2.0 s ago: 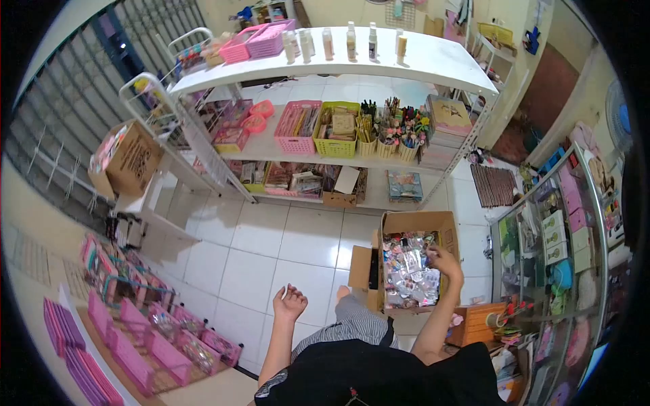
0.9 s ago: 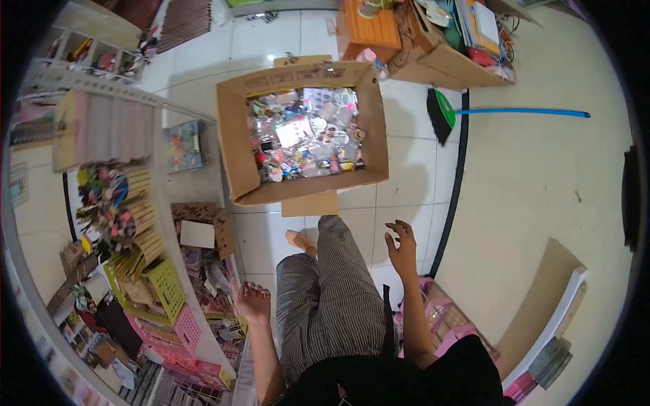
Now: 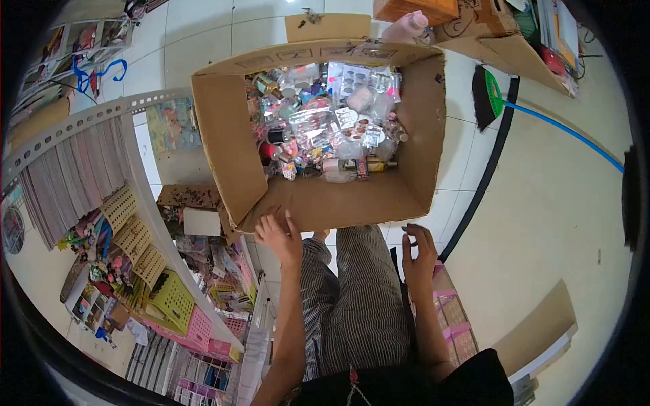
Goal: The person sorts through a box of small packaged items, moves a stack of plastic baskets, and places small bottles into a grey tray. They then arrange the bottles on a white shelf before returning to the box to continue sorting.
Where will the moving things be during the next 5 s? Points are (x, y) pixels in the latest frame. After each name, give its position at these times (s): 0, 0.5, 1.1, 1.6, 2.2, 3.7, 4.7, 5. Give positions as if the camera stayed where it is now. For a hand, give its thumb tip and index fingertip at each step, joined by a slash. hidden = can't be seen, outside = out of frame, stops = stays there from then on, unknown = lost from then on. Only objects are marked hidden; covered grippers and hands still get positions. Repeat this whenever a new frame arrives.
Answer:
clear plastic packet of small items: (313, 126) (313, 126) (315, 119) (367, 118) (323, 166) stops
white scalloped accessory card: (362, 129) (362, 129) (362, 129) (399, 129) (346, 95) (278, 118) stops
white packaged sheet of nail decorations: (349, 80) (349, 80) (349, 80) (352, 85) hidden (302, 142) stops
left hand: (286, 213)/(275, 209) (288, 220)/(289, 219) (286, 221)/(286, 219) (287, 220)/(288, 220) (286, 219)/(287, 220) (284, 220)/(286, 219) (284, 221)/(284, 217) (284, 220)/(280, 214)
right hand: (408, 237)/(406, 228) (391, 227)/(390, 215) (306, 140)/(295, 137) (347, 140)/(340, 123) (318, 138)/(321, 98) (327, 124)/(350, 109) (322, 126)/(361, 121) (291, 132)/(333, 118)

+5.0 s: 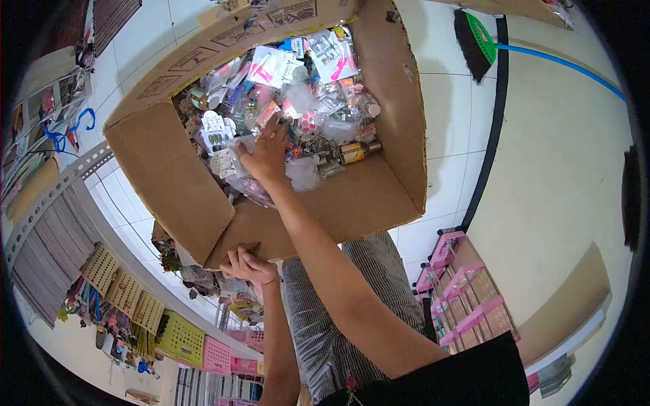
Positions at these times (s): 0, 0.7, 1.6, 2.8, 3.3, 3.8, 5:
grey basket with small yellow ornament: hidden hidden (552, 392) (552, 392) (552, 392) (551, 394) outside
left hand: (247, 253)/(248, 243) (257, 240)/(245, 237) (483, 376)/(492, 362) (520, 396)/(531, 393) (527, 396)/(536, 397) (552, 386)/(564, 382) unknown
right hand: (237, 144)/(283, 112) (387, 256)/(396, 227) (490, 366)/(504, 360) outside outside (543, 397)/(545, 395) outside

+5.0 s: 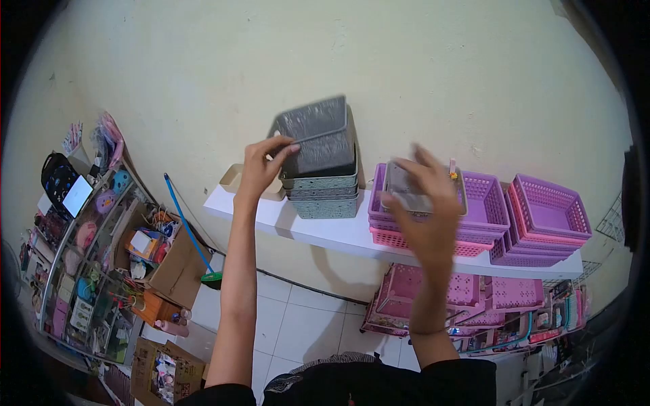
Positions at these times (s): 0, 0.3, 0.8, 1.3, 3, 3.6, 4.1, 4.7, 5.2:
grey perforated plastic basket: (313, 137) (235, 163) outside hidden hidden hidden hidden hidden hidden
left hand: (294, 148)/(291, 143) (231, 211)/(228, 202) unknown
right hand: (385, 197)/(401, 158) (299, 214)/(322, 148) outside/(122, 404) unknown

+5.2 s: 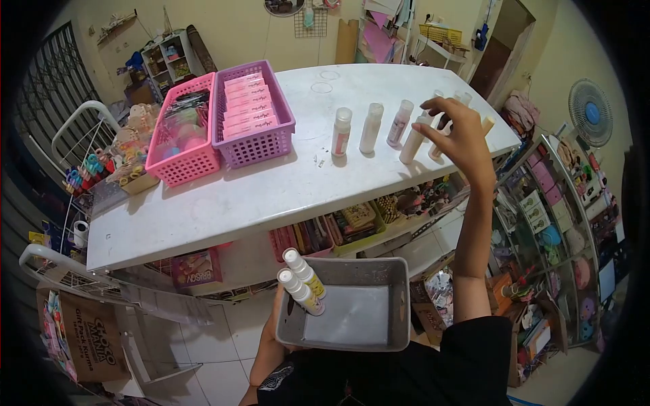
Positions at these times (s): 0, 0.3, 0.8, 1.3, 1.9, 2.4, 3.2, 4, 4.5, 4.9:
white spray bottle with yellow label: (305, 273) (305, 273) (321, 266) hidden hidden hidden hidden hidden hidden hidden
white spray bottle with yellow-pink label: (302, 292) (300, 292) (311, 283) hidden hidden hidden (404, 266) hidden hidden hidden
white spray bottle with blue label: (430, 112) (430, 112) (430, 112) (457, 80) (340, 296) (370, 293) hidden hidden hidden hidden
plain white spray bottle: (448, 111) (448, 111) (448, 111) (448, 111) (448, 111) (448, 111) (448, 111) (448, 111) (450, 105) (469, 204)
left hand: (310, 350)/(298, 271) (302, 353)/(298, 281) (300, 347)/(311, 286) unknown
right hand: (420, 122)/(427, 105) (476, 113)/(475, 101) (456, 102)/(460, 90) (484, 73)/(484, 52) (348, 285)/(322, 278) (377, 287)/(357, 280) (420, 245)/(401, 238) (451, 185)/(434, 162) (457, 95)/(455, 84) (504, 192)/(498, 172)

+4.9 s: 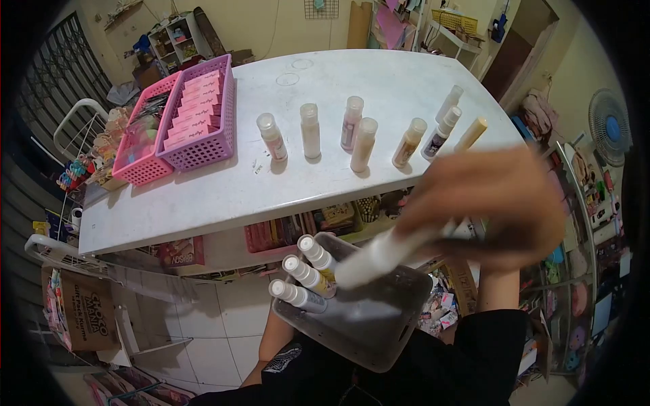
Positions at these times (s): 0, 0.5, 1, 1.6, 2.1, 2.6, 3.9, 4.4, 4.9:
grey perforated plastic basket: hidden hidden hidden (194, 191) (171, 185) stops
white spray bottle with yellow label: hidden hidden hidden (170, 186) (154, 195) (161, 189) hidden (153, 165) (153, 165)
white spray bottle with yellow-pink label: hidden hidden hidden (206, 206) (162, 196) (183, 191) (184, 193) (141, 186) (141, 186)
white spray bottle with blue label: hidden hidden hidden (196, 220) (188, 218) (188, 218) (188, 218) (145, 201) (125, 182)
plain white spray bottle: (381, 256) (345, 255) (193, 205) (167, 171) (166, 160) stops
right hand: (429, 256)/(414, 230) (366, 254)/(347, 239) (213, 194)/(190, 181) (167, 166)/(158, 152) (194, 197)/(191, 175) (208, 193)/(202, 170) (221, 208)/(221, 203) (177, 206)/(169, 184) (136, 187)/(122, 155)

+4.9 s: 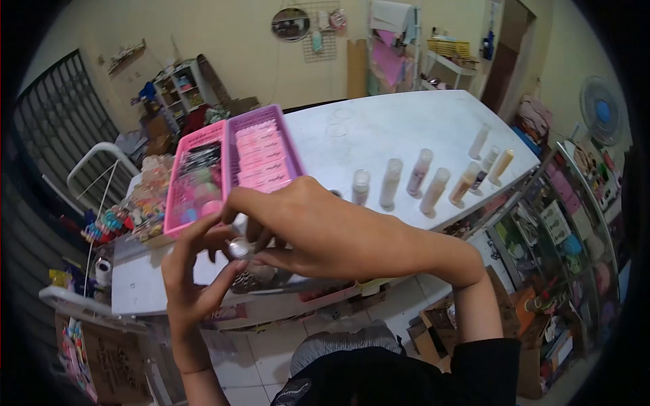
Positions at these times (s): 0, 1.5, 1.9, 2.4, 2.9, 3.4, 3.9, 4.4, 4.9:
white spray bottle with yellow-pink label: (264, 251) (264, 251) (264, 251) (264, 251) (264, 251) (271, 253) (296, 222) (299, 222) hidden
white spray bottle with blue label: (241, 249) (249, 262) (235, 252) (239, 251) (239, 249) (239, 246) (240, 247) (224, 241) (221, 193)
spray bottle with dark purple label: (484, 170) (340, 260) (265, 277) (263, 265) stops
left hand: (243, 257)/(220, 219) (243, 259)/(240, 237) (237, 259)/(239, 234) (244, 260)/(240, 234) (244, 258)/(239, 231) (243, 253)/(238, 228) (240, 250)/(236, 229) (213, 234)/(203, 214) (216, 188)/(201, 133)
right hand: (256, 253)/(232, 216) (374, 275)/(359, 211) (280, 275)/(250, 263) (290, 266)/(258, 242) (280, 247)/(257, 230) (284, 250)/(255, 226) (302, 206)/(275, 182) (308, 209)/(282, 187) (246, 222)/(213, 121)

